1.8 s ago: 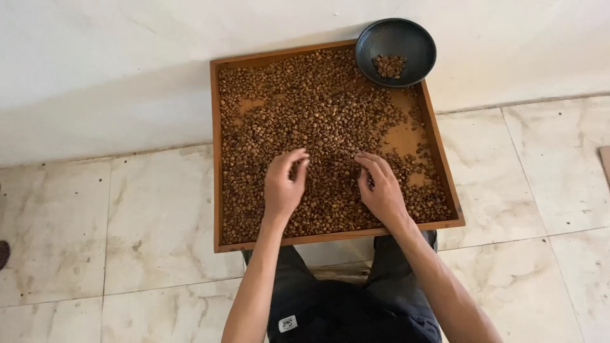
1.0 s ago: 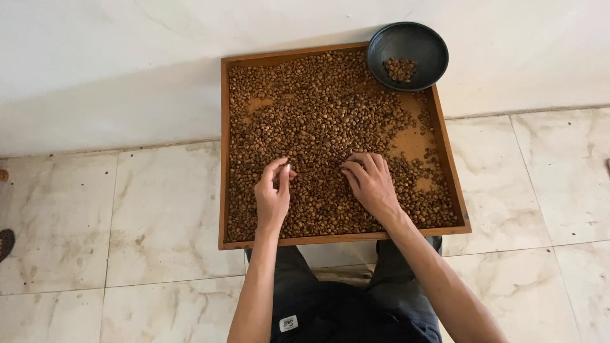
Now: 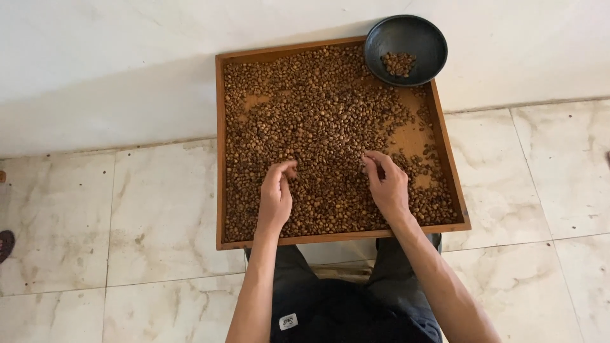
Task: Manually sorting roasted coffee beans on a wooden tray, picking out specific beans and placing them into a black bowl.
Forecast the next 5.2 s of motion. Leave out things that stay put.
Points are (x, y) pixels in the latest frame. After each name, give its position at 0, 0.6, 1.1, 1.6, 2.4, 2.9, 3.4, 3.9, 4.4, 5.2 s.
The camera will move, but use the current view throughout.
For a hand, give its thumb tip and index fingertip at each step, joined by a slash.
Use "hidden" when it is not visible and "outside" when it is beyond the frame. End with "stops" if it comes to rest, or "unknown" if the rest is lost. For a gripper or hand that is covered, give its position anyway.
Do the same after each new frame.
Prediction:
left hand: (284, 173)/(296, 161) (333, 168)/(333, 163) (289, 156)/(294, 158) (259, 178)/(257, 184) (271, 180)/(275, 182) (299, 165)/(312, 156) (266, 171)/(283, 163) (269, 180)/(281, 171) (271, 179)/(288, 174) (269, 180)/(287, 176)
right hand: (370, 159)/(367, 153) (378, 166)/(368, 143) (378, 165)/(360, 149) (338, 173)/(339, 170) (340, 172)/(341, 168) (350, 172)/(330, 172) (366, 189)/(355, 187) (422, 78)/(426, 41) (384, 153)/(390, 136) (353, 123)/(344, 110)

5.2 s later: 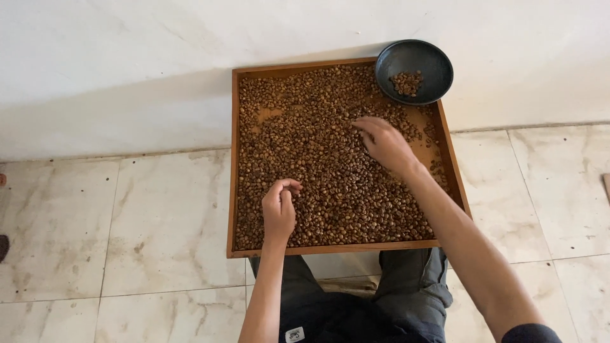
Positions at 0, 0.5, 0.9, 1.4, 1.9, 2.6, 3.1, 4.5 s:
left hand: (283, 189)/(301, 185) (276, 187)/(295, 184) (277, 188)/(295, 185) (316, 178)/(322, 170) (305, 166)/(309, 161) (307, 179)/(300, 175) (297, 181)/(308, 179) (255, 183)/(261, 183)
right hand: (365, 136)/(357, 123) (327, 206)/(315, 197) (355, 183)/(342, 174) (375, 179)/(368, 158) (378, 178)/(370, 166) (363, 187)/(359, 176) (385, 181)/(376, 171) (351, 210)/(347, 201)

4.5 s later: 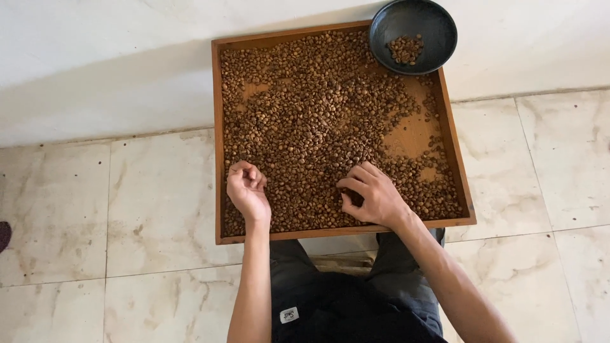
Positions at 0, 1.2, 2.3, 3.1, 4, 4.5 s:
left hand: (240, 169)/(247, 169) (289, 176)/(301, 174) (303, 173)/(305, 161) (268, 167)/(272, 178) (253, 157)/(261, 157) (257, 157)/(282, 140)
right hand: (343, 194)/(339, 185) (385, 152)/(381, 153) (386, 163)/(372, 159) (341, 164)/(337, 157) (326, 153)/(320, 148) (341, 170)/(328, 173)

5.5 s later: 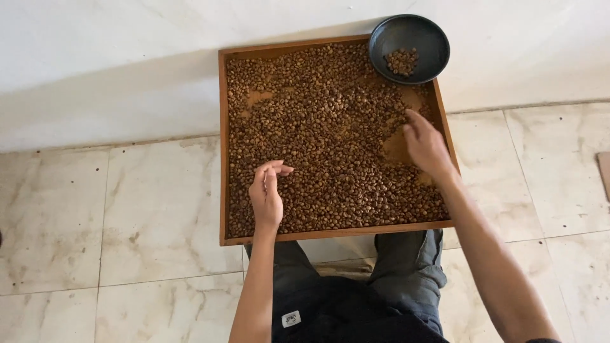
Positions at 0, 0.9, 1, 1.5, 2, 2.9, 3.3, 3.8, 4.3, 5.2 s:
left hand: (269, 169)/(284, 163) (265, 168)/(280, 162) (264, 167)/(279, 160) (305, 152)/(310, 142) (342, 159)/(373, 178) (330, 172)/(340, 158) (309, 159)/(312, 153) (289, 164)/(295, 159) (297, 170)/(301, 165) (303, 191)/(308, 186)
right hand: (405, 127)/(406, 111) (344, 165)/(327, 146) (352, 168)/(332, 144) (401, 166)/(389, 143) (403, 163)/(388, 142) (388, 167)/(376, 155) (382, 167)/(371, 157) (351, 171)/(351, 165) (379, 161)/(382, 153) (388, 155)/(382, 146)

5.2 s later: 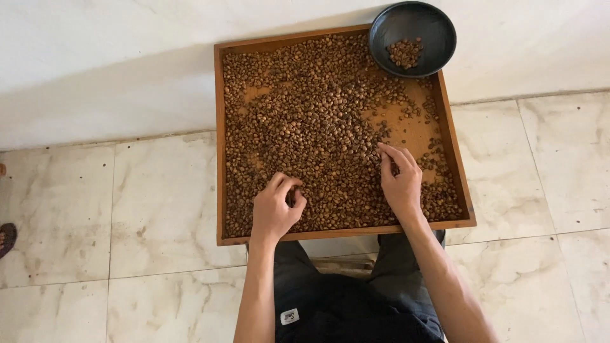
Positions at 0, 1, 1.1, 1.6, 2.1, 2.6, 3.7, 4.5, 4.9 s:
left hand: (297, 191)/(302, 186) (239, 173)/(251, 188) (240, 174)/(252, 187) (246, 176)/(257, 192) (302, 179)/(301, 182) (324, 197)/(329, 190) (253, 169)/(259, 178) (266, 177)/(281, 167) (261, 182)/(270, 173)
right hand: (386, 153)/(379, 143) (358, 176)/(352, 175) (342, 181)/(341, 177) (335, 183)/(337, 182) (378, 162)/(373, 168) (386, 157)/(376, 165) (364, 163)/(363, 164) (375, 162)/(367, 171) (444, 23)/(447, 6)

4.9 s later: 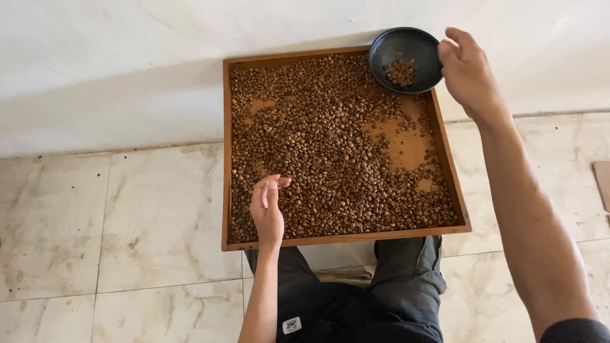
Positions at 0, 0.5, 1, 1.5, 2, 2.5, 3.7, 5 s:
left hand: (272, 186)/(281, 178) (277, 181)/(288, 178) (274, 182)/(287, 180) (271, 183)/(285, 181) (273, 182)/(286, 181) (302, 182)/(304, 175) (303, 168)/(304, 164) (290, 174)/(306, 174)
right hand: (445, 45)/(447, 31) (412, 124)/(414, 113) (364, 174)/(357, 151) (287, 198)/(287, 162) (334, 155)/(337, 138) (361, 178)/(329, 171) (354, 168)/(353, 146) (380, 159)/(367, 153)

